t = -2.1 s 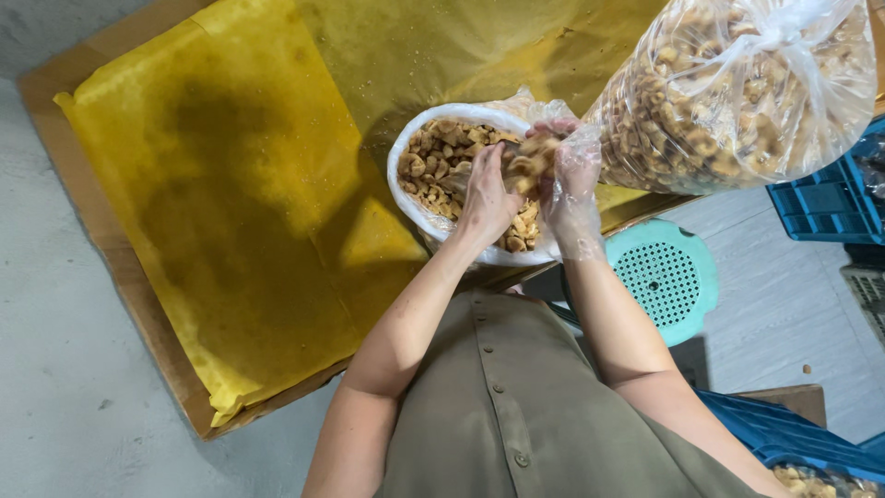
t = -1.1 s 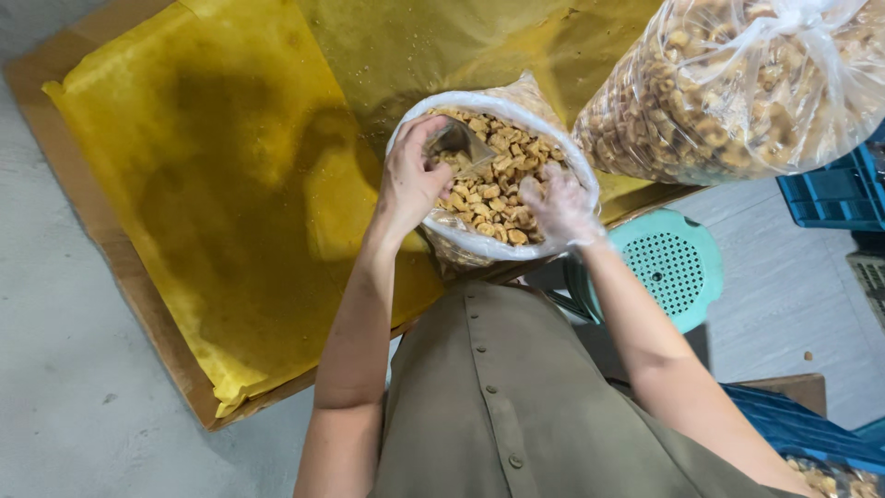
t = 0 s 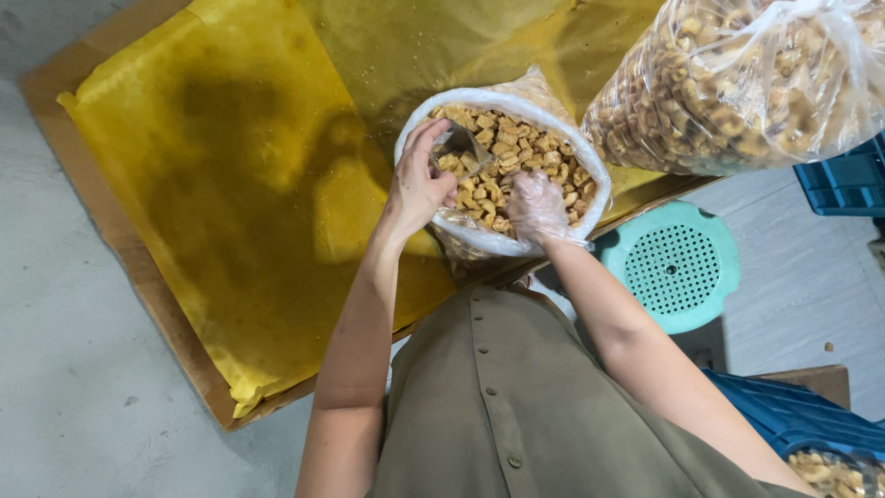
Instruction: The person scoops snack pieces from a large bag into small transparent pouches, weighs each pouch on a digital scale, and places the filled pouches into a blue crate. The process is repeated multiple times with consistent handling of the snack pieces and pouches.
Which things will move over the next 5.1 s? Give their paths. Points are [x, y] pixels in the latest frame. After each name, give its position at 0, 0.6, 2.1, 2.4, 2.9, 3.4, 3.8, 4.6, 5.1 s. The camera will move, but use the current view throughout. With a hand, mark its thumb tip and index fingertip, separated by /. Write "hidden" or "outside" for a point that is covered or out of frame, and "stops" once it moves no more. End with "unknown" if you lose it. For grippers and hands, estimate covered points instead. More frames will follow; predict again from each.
small transparent pouch: [462, 152] [506, 161] [470, 157] [474, 154] [460, 160] [457, 164] [476, 161] [469, 168] [450, 169]
handful of snack pieces: [532, 191] [571, 132] hidden hidden hidden hidden hidden hidden hidden
handful of snack pieces: hidden hidden hidden hidden hidden [517, 167] [530, 142] hidden hidden
left hand: [448, 179]/[447, 123] [515, 187]/[503, 136] [447, 175]/[458, 120] [454, 180]/[463, 125] [442, 186]/[448, 131] [440, 189]/[444, 134] [461, 187]/[467, 130] [450, 189]/[463, 135] [431, 193]/[442, 139]
right hand: [510, 207]/[510, 181] [616, 119]/[587, 102] [587, 104]/[594, 97] [538, 142]/[545, 119] [504, 176]/[524, 140] [498, 186]/[505, 153] [521, 163]/[516, 143] [520, 168]/[525, 151] [491, 174]/[501, 168]

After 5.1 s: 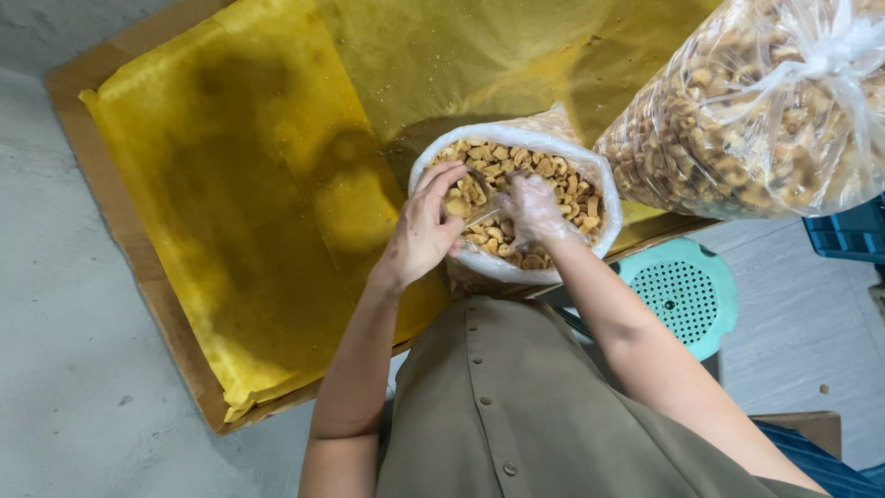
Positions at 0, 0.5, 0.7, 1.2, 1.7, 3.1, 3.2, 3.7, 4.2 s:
small transparent pouch: [473, 199] [518, 192] [524, 195] [517, 203] [502, 194] [498, 207] [494, 209] [524, 213] [765, 411]
handful of snack pieces: [523, 194] [581, 177] [551, 177] hidden hidden hidden hidden hidden hidden
left hand: [452, 221]/[467, 169] [494, 216]/[513, 168] [507, 210]/[521, 166] [494, 214]/[514, 173] [472, 207]/[492, 167] [466, 214]/[489, 171] [461, 219]/[485, 175] [496, 213]/[520, 178] [751, 392]/[797, 394]
right hand: [507, 200]/[517, 195] [557, 197]/[558, 176] [545, 193]/[545, 166] [612, 187]/[611, 179] [584, 205]/[587, 195] [552, 175]/[557, 155] [610, 149]/[614, 132] [643, 229]/[645, 215] [835, 487]/[835, 477]

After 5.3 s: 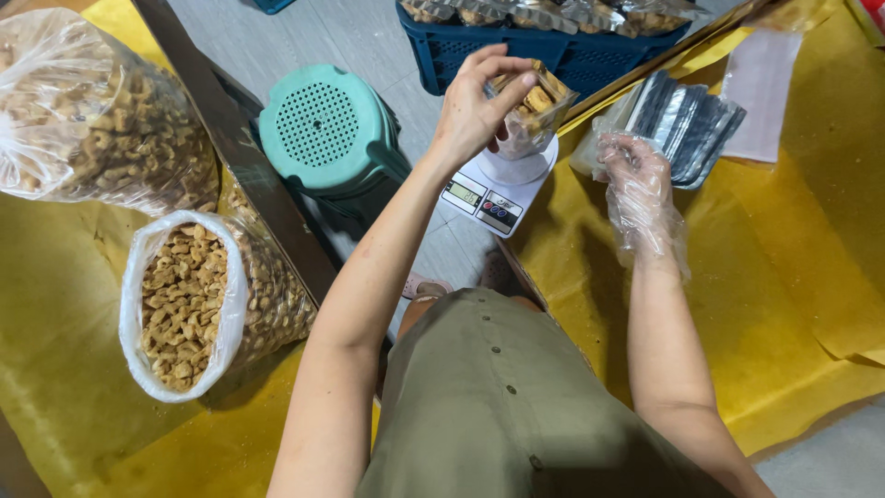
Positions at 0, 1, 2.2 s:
small transparent pouch: [528, 111] [476, 109] [67, 413]
left hand: [524, 82]/[524, 76] [434, 65]/[423, 71] [47, 456]/[13, 431]
right hand: [603, 154]/[603, 142] [550, 173]/[541, 170] [188, 299]/[190, 295]

